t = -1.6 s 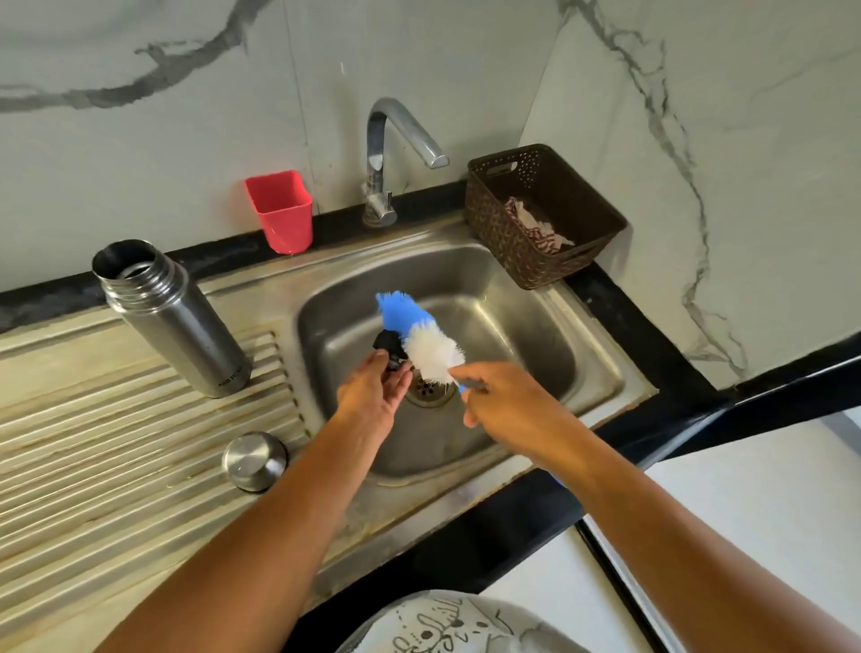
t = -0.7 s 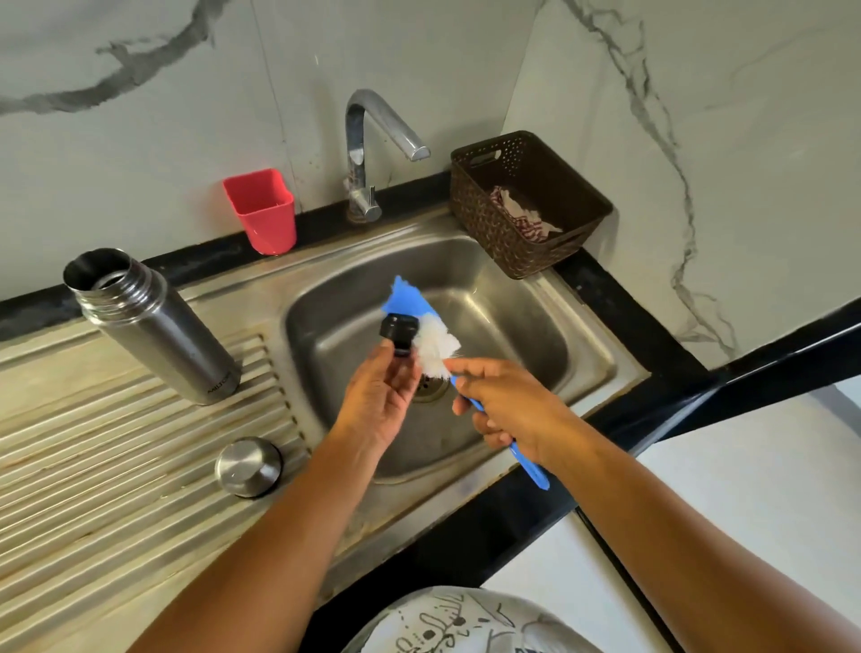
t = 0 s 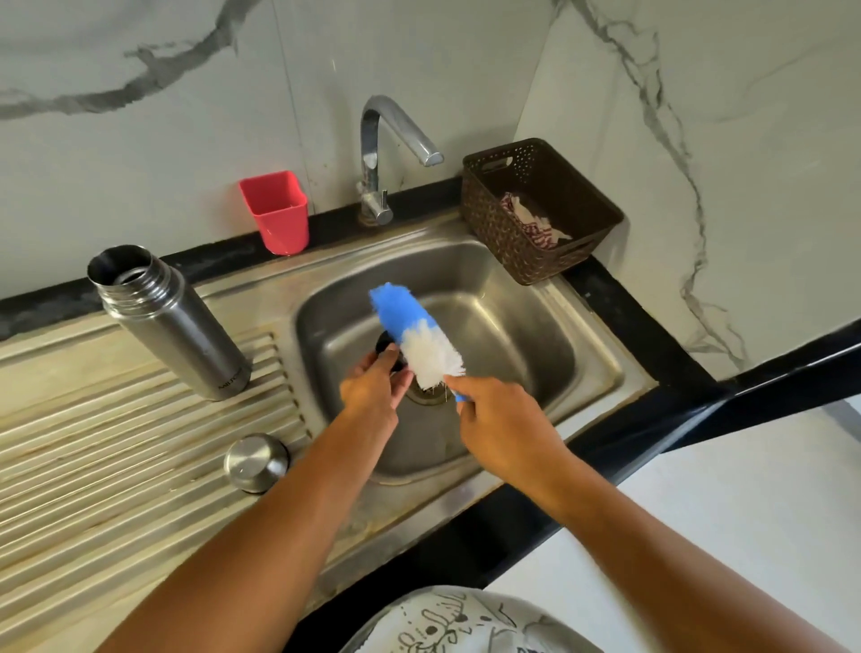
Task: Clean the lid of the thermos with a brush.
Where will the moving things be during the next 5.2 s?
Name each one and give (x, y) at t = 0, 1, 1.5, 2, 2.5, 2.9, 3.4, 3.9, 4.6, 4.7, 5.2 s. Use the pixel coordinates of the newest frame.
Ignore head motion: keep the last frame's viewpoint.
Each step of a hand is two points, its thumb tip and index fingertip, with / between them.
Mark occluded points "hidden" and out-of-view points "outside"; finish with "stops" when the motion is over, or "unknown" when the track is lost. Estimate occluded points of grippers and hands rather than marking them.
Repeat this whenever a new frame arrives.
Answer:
blue and white bottle brush: (432, 354) (447, 356) (459, 354) (443, 354) (433, 329) (457, 338) (452, 343) (439, 355) (454, 352) (458, 341) (447, 324)
black thermos stopper lid: (389, 349) (400, 369) (448, 388) (401, 374) (428, 363) (428, 331) (415, 345) (411, 376) (404, 358) (430, 354) (399, 326)
left hand: (397, 347)/(389, 350) (420, 380)/(404, 362) (447, 396)/(441, 375) (421, 380)/(402, 369) (427, 363)/(419, 361) (421, 344)/(426, 347) (410, 357)/(409, 356) (419, 370)/(410, 365) (403, 360)/(384, 356) (420, 363)/(409, 359) (387, 333)/(381, 337)
right hand: (463, 400)/(443, 371) (507, 373)/(483, 361) (503, 358)/(481, 348) (505, 361)/(479, 361) (475, 365)/(455, 348) (485, 378)/(468, 360) (492, 383)/(471, 362) (492, 374)/(465, 361) (506, 373)/(482, 362) (501, 363)/(477, 350) (493, 345)/(467, 335)

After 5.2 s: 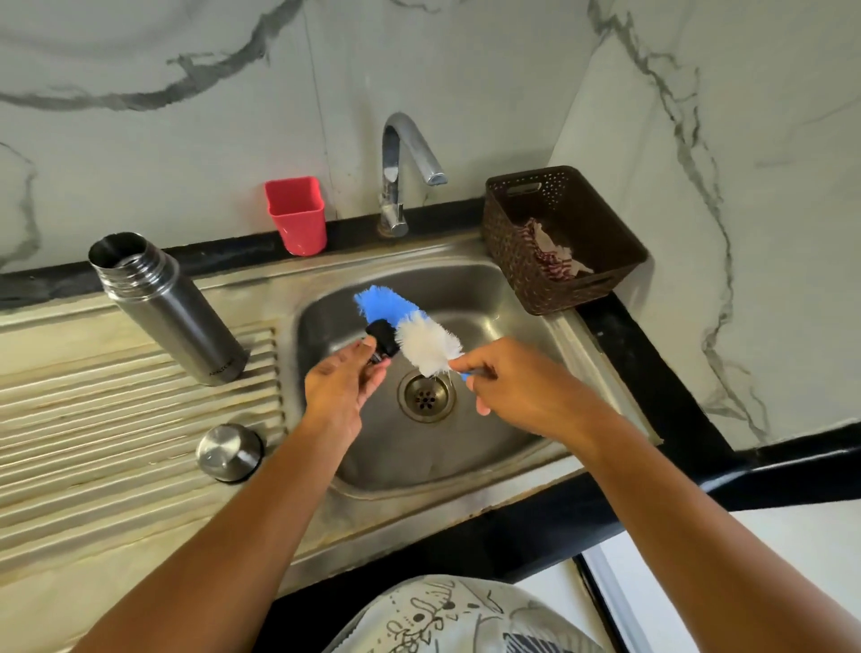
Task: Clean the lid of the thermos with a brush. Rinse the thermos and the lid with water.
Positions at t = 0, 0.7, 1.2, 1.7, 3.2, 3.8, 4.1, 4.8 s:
blue and white bottle brush: (429, 345) (358, 323) (355, 290) (319, 121) (296, 148) stops
black thermos stopper lid: (382, 339) (254, 383) hidden hidden hidden (247, 393) stops
steel thermos bottle: (172, 312) (172, 312) (172, 312) (172, 312) (172, 312) (172, 312) (185, 309) (404, 286)
left hand: (375, 345)/(373, 347) (256, 383)/(248, 368) (277, 347)/(262, 328) (310, 250)/(280, 240) (319, 207)/(296, 182) (50, 265)/(75, 270) (45, 225)/(113, 249) (427, 289)/(401, 242)
right hand: (471, 373)/(449, 359) (401, 341)/(380, 327) (404, 301)/(378, 295) (369, 76)/(357, 94) (305, 119)/(267, 95) (154, 342)/(178, 240) (149, 314)/(166, 249) (398, 261)/(406, 231)

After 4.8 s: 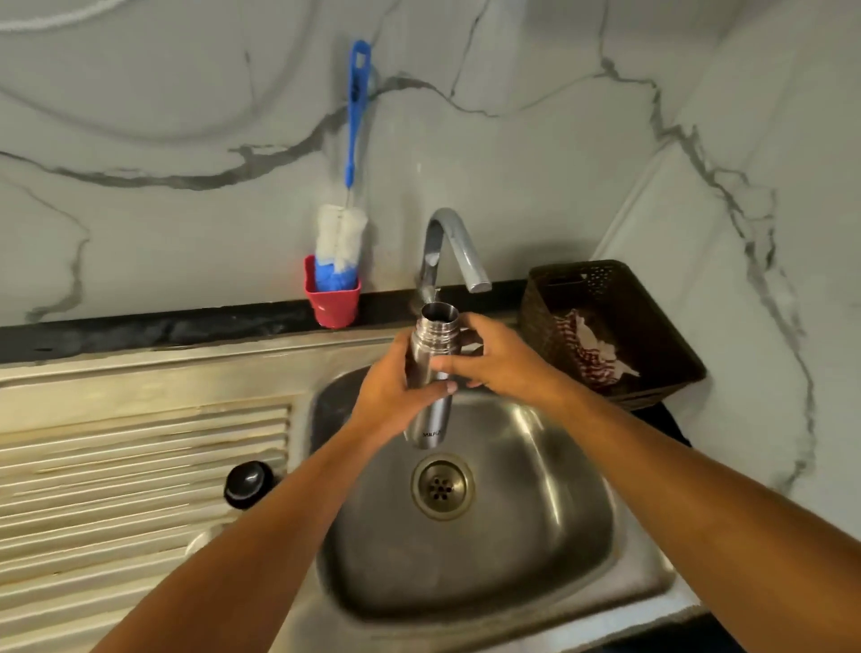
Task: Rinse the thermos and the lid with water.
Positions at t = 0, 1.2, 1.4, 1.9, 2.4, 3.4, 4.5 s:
steel thermos bottle: (432, 377) (448, 391) (450, 392) (452, 392) (454, 395) (452, 400) (450, 419)
left hand: (456, 390)/(433, 334) (471, 396)/(445, 347) (472, 398)/(447, 351) (474, 395)/(436, 343) (470, 401)/(436, 345) (461, 424)/(440, 345) (453, 434)/(426, 370)
right hand: (429, 362)/(440, 324) (462, 307)/(440, 333) (473, 322)/(444, 338) (478, 320)/(441, 339) (478, 320)/(442, 341) (481, 328)/(443, 348) (453, 379)/(482, 334)

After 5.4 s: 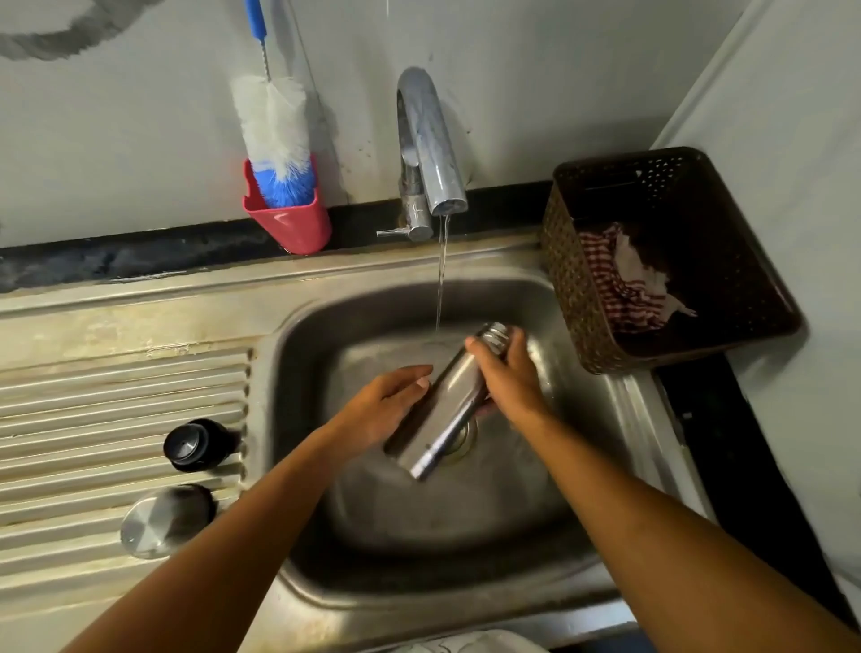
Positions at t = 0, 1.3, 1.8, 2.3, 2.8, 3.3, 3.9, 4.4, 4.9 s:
steel thermos bottle: (448, 401) (457, 370) (446, 371) (446, 371) (442, 377) (446, 368) (447, 348) (451, 360) (455, 368)
left hand: (426, 383)/(439, 369) (452, 261)/(451, 264) (435, 244)/(442, 264) (453, 251)/(442, 260) (442, 230)/(430, 266) (445, 233)/(450, 266) (455, 321)/(408, 276) (423, 280)/(406, 250) (446, 251)/(434, 259)
right hand: (458, 345)/(484, 332) (459, 262)/(406, 319) (459, 279)/(426, 295) (455, 258)/(399, 307) (443, 282)/(418, 311) (460, 261)/(397, 340) (454, 267)/(416, 298) (448, 274)/(408, 300) (457, 282)/(399, 373)

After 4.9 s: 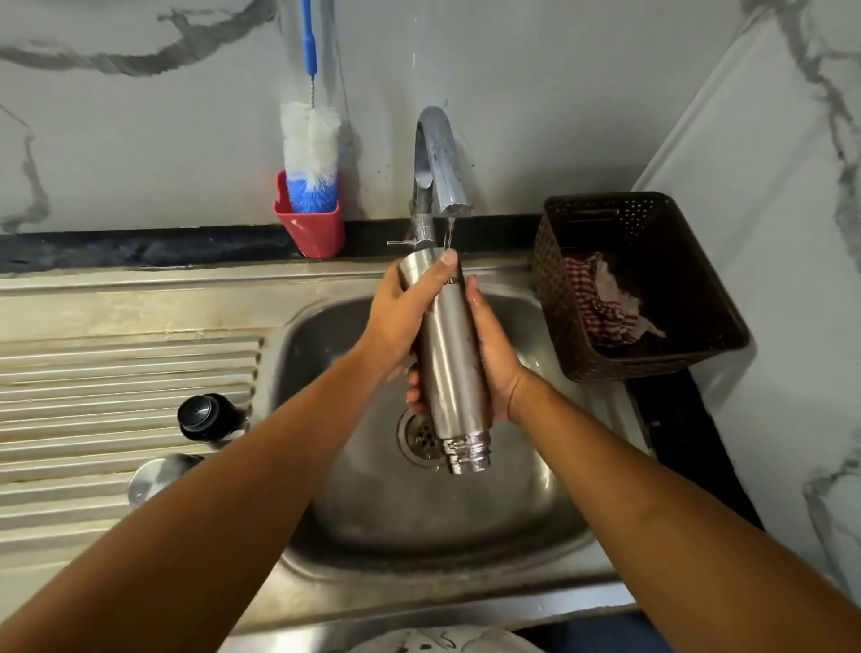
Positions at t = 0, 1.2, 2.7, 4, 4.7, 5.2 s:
steel thermos bottle: (449, 358) (464, 337) (461, 346) (435, 328) (449, 362) (451, 361)
left hand: (448, 255)/(436, 264) (466, 335)/(449, 283) (479, 260)/(482, 250) (389, 329)/(414, 360) (480, 262)/(462, 280) (468, 265)/(448, 264)
right hand: (456, 280)/(399, 361) (476, 267)/(437, 299) (470, 288)/(446, 313) (423, 297)/(432, 288) (464, 262)/(415, 309) (424, 337)/(439, 305)

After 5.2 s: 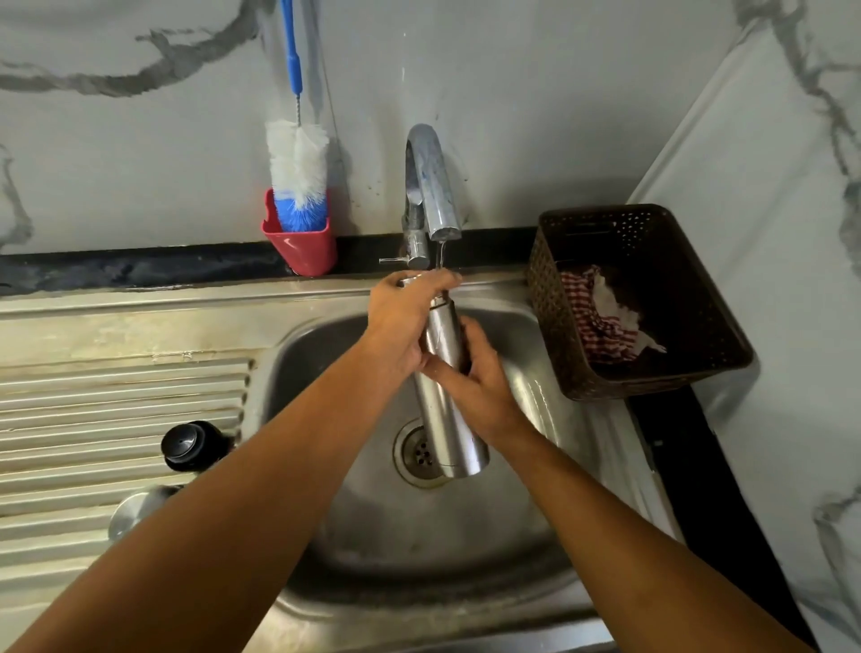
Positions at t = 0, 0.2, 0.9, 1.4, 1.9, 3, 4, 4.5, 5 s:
steel thermos bottle: (445, 384) (449, 386) (455, 394) (443, 371) (447, 400) (445, 386) (438, 409) (444, 412) (428, 419)
left hand: (462, 284)/(441, 283) (471, 298)/(466, 289) (474, 302)/(465, 289) (467, 280)/(446, 285) (476, 300)/(463, 287) (481, 285)/(454, 276) (418, 329)/(446, 352) (416, 346)/(439, 376) (428, 363)/(442, 394)
right hand: (417, 360)/(433, 325) (424, 378)/(418, 350) (425, 379)/(419, 364) (417, 359)/(452, 331) (421, 386)/(411, 366) (416, 356)/(448, 331) (444, 361)/(485, 325) (460, 373)/(489, 345) (457, 366)/(482, 354)

